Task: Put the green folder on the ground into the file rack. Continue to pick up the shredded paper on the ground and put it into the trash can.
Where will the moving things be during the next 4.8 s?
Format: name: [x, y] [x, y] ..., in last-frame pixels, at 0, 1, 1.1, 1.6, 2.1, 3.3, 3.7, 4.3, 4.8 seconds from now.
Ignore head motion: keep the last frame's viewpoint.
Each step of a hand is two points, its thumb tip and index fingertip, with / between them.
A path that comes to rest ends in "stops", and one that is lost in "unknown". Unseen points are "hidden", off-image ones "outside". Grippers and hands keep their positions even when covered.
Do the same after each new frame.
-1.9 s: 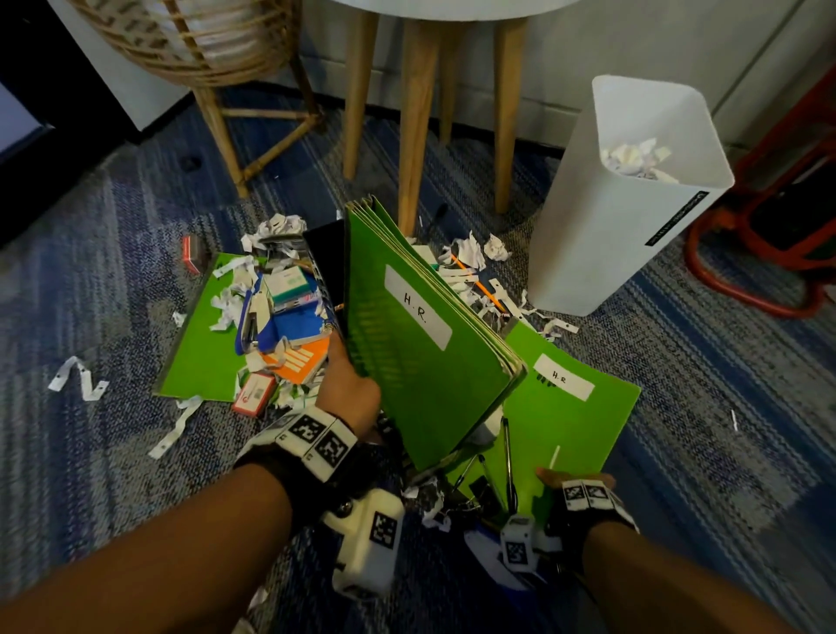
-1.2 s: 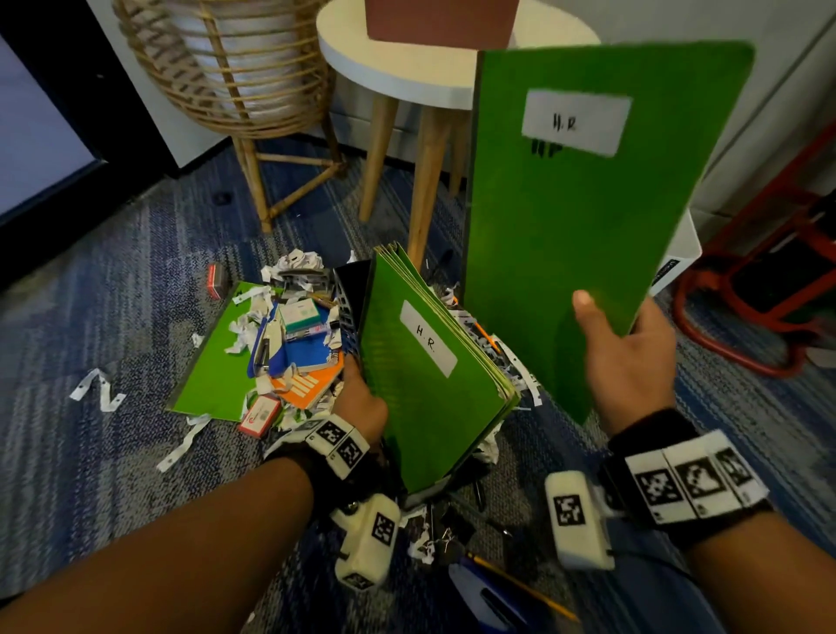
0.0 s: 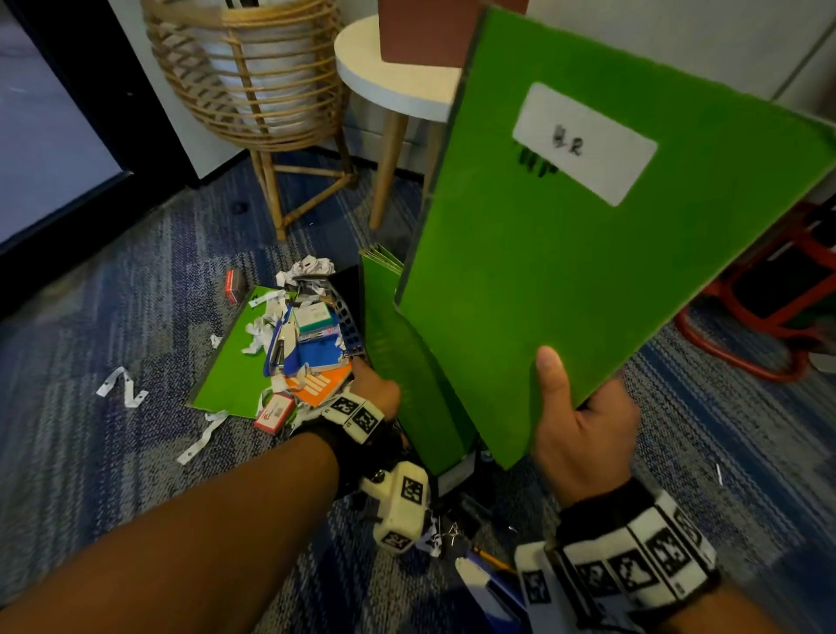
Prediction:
green folder with H.R. label and black scribble: [581, 242] [471, 368] [479, 366] [515, 370] [630, 386] [653, 411] stops
black mesh file rack with green folders: [372, 359] [397, 353] [401, 350] [446, 340] [544, 394] [579, 385] stops
left hand: [397, 385]/[372, 358] [446, 379]/[405, 341] [448, 381]/[405, 340] [466, 394]/[444, 336] [465, 399]/[461, 370] [364, 384]/[378, 380] [243, 289]/[258, 288] [353, 295]/[361, 293] [389, 246]/[390, 255]
right hand: [550, 358]/[543, 389] [531, 384]/[570, 352] [531, 385]/[582, 343] [521, 429]/[531, 429] [617, 440]/[639, 439] [488, 483]/[485, 499] [453, 401]/[448, 409] [478, 369]/[472, 380] [508, 292]/[504, 296]

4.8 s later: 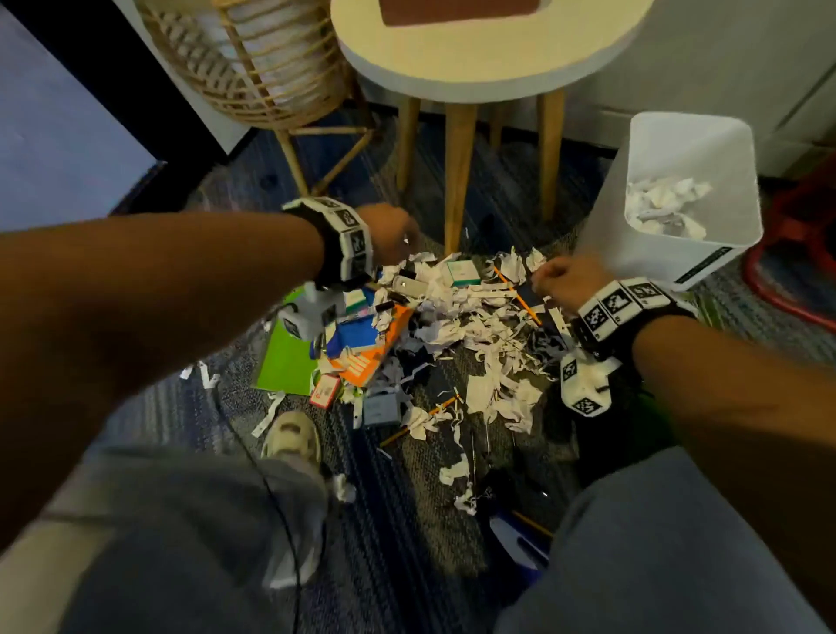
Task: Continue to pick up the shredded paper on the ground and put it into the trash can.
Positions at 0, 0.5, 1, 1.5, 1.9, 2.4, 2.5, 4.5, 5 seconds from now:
handful of crumpled white paper scraps: hidden hidden hidden [446, 361] [466, 317] [634, 113] [644, 113] hidden hidden
handful of crumpled white paper scraps: hidden hidden [478, 389] [476, 370] [490, 362] [729, 124] [733, 127] hidden hidden
left hand: [407, 252]/[409, 257] [439, 361]/[463, 334] [433, 371]/[451, 348] [443, 365]/[446, 353] [468, 315]/[463, 318] [628, 98]/[616, 116] [636, 104]/[622, 114] [594, 256]/[588, 235] [571, 301]/[574, 252]
right hand: [535, 284]/[530, 289] [490, 406]/[502, 357] [502, 394]/[498, 395] [484, 391]/[487, 356] [483, 367]/[492, 359] [693, 136]/[707, 141] [695, 133]/[709, 140] unknown

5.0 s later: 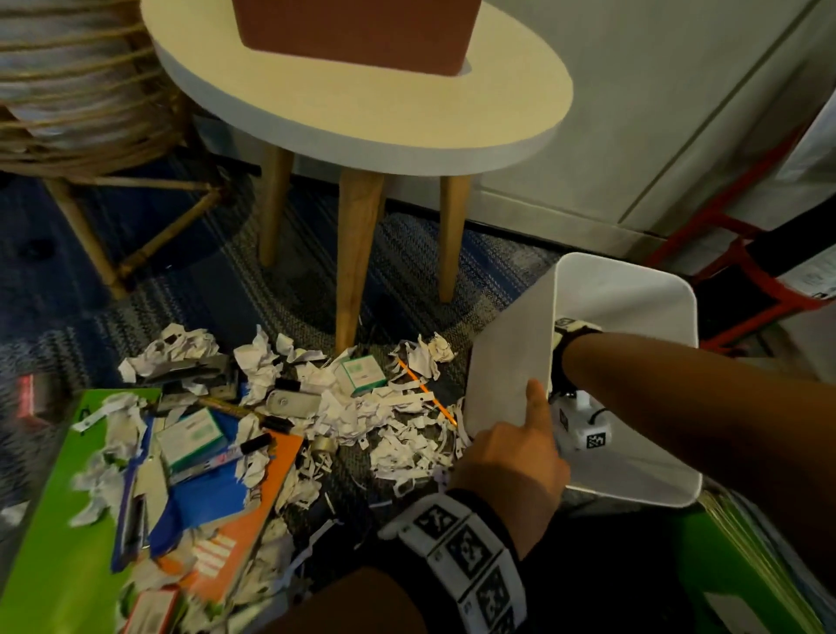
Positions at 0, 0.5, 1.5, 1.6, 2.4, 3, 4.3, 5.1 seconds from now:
small wad of white paper scraps: hidden hidden outside outside [350, 604] [370, 514] [589, 330] hidden
small wad of white paper scraps: hidden hidden [428, 617] [428, 617] [399, 583] [432, 524] [618, 354] hidden
left hand: [558, 447]/[540, 372] [568, 408]/[548, 351] [327, 450]/[325, 449] [304, 532]/[304, 524] outside/[341, 612] [365, 536]/[355, 528] [615, 298]/[631, 212] [335, 500]/[353, 486]

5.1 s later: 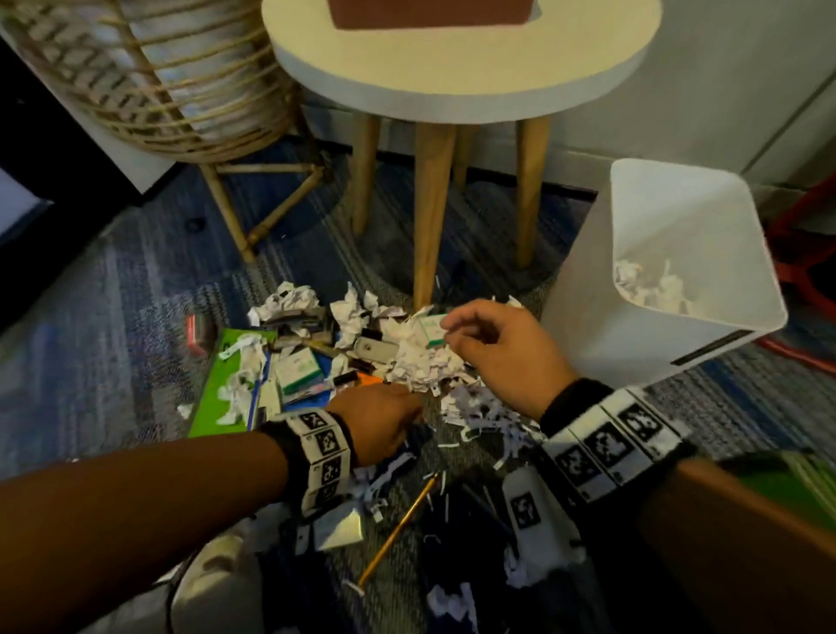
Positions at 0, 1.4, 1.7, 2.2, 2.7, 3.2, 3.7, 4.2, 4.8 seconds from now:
handful of shredded white paper: hidden [400, 450] [440, 391] [555, 201] [720, 156] [671, 278] hidden hidden hidden
handful of shredded white paper: hidden [418, 382] [459, 358] [724, 173] [701, 287] [701, 287] hidden hidden hidden
left hand: [404, 421]/[421, 414] [386, 451]/[394, 438] [432, 387]/[433, 388] [555, 212]/[542, 205] [715, 191]/[712, 153] [676, 227]/[704, 175] [496, 295]/[511, 285] [442, 393]/[446, 387] [459, 402]/[490, 365]
right hand: [455, 332]/[444, 328] [427, 403]/[413, 372] [457, 370]/[450, 352] [674, 202]/[695, 183] [733, 261]/[744, 218] [767, 283]/[753, 234] [681, 246]/[675, 208] [502, 400]/[485, 395] [499, 489]/[514, 430]

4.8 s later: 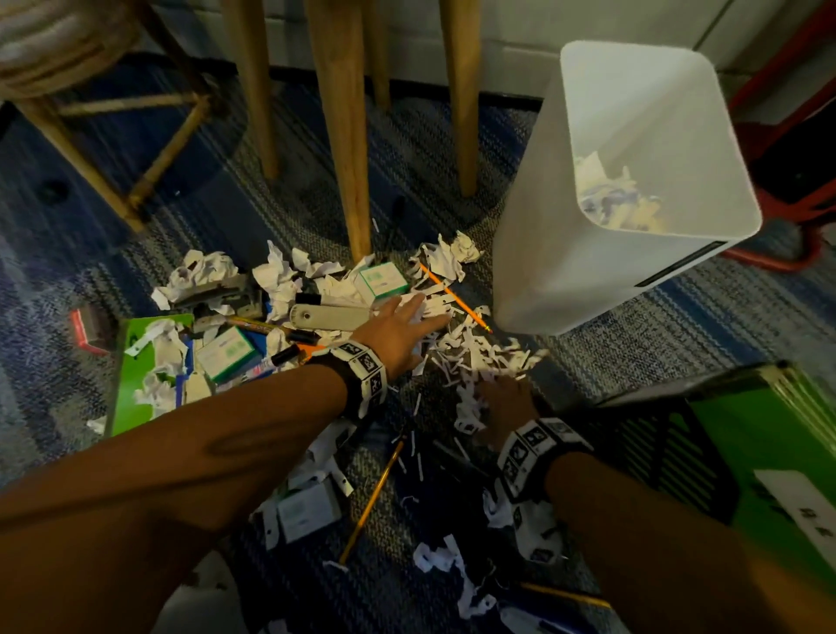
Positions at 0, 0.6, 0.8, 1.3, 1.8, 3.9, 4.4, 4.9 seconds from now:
green folder with H.R. label and black scribble: [764, 477] [764, 477] [764, 477] [764, 477] [764, 477] [764, 477] [764, 477] outside
black mesh file rack with green folders: [660, 457] [660, 457] [660, 457] [660, 457] [660, 457] [660, 457] [681, 476] [698, 491]
bunch of white paper strips: [486, 359] [466, 380] [472, 388] [496, 386] [576, 249] [631, 198] hidden hidden
few white paper strips: hidden hidden hidden [439, 353] [461, 313] hidden hidden hidden
left hand: [416, 358]/[445, 313] [399, 386]/[406, 373] [399, 374]/[404, 358] [411, 372]/[415, 366] [441, 324]/[446, 306] [493, 331]/[509, 319] [487, 414]/[499, 415] [550, 446]/[570, 445]
right hand: [470, 437]/[477, 374] [457, 422]/[477, 349] [452, 433]/[454, 384] [497, 398]/[494, 381] [531, 292]/[542, 278] [567, 446]/[574, 431] unknown

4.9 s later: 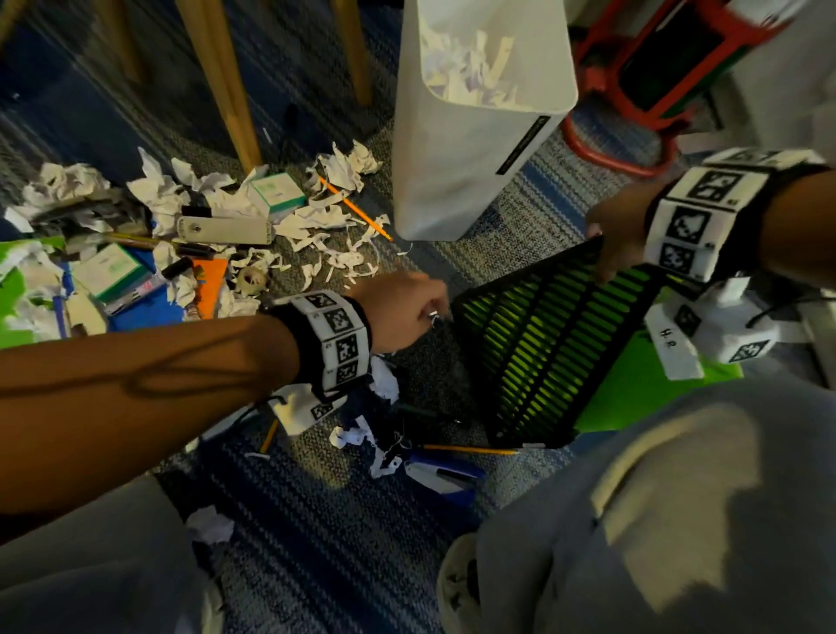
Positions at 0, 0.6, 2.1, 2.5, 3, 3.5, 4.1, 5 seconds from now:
green folder with H.R. label and black scribble: [647, 379] [616, 384] [634, 241] [634, 241] [634, 241] [634, 241] [634, 241] hidden
black mesh file rack with green folders: [549, 346] [516, 368] [555, 265] stops
pinch of thin paper shreds: hidden hidden [374, 384] [377, 446] [384, 439] [346, 321] [358, 332] [373, 15]
pinch of thin paper shreds: hidden hidden hidden hidden hidden [408, 321] [393, 345] outside
left hand: [424, 316]/[442, 315] [518, 329]/[505, 267] [363, 398]/[376, 382] [378, 500]/[390, 436] [358, 447]/[379, 423] [330, 327]/[337, 309] [340, 333]/[354, 322] [390, 17]/[395, 3]
right hand: [608, 277]/[607, 252] [509, 262]/[516, 233] [397, 357]/[401, 338] [393, 404]/[379, 394] [409, 350]/[393, 344] [432, 334]/[427, 300] [397, 352]/[394, 347] outside

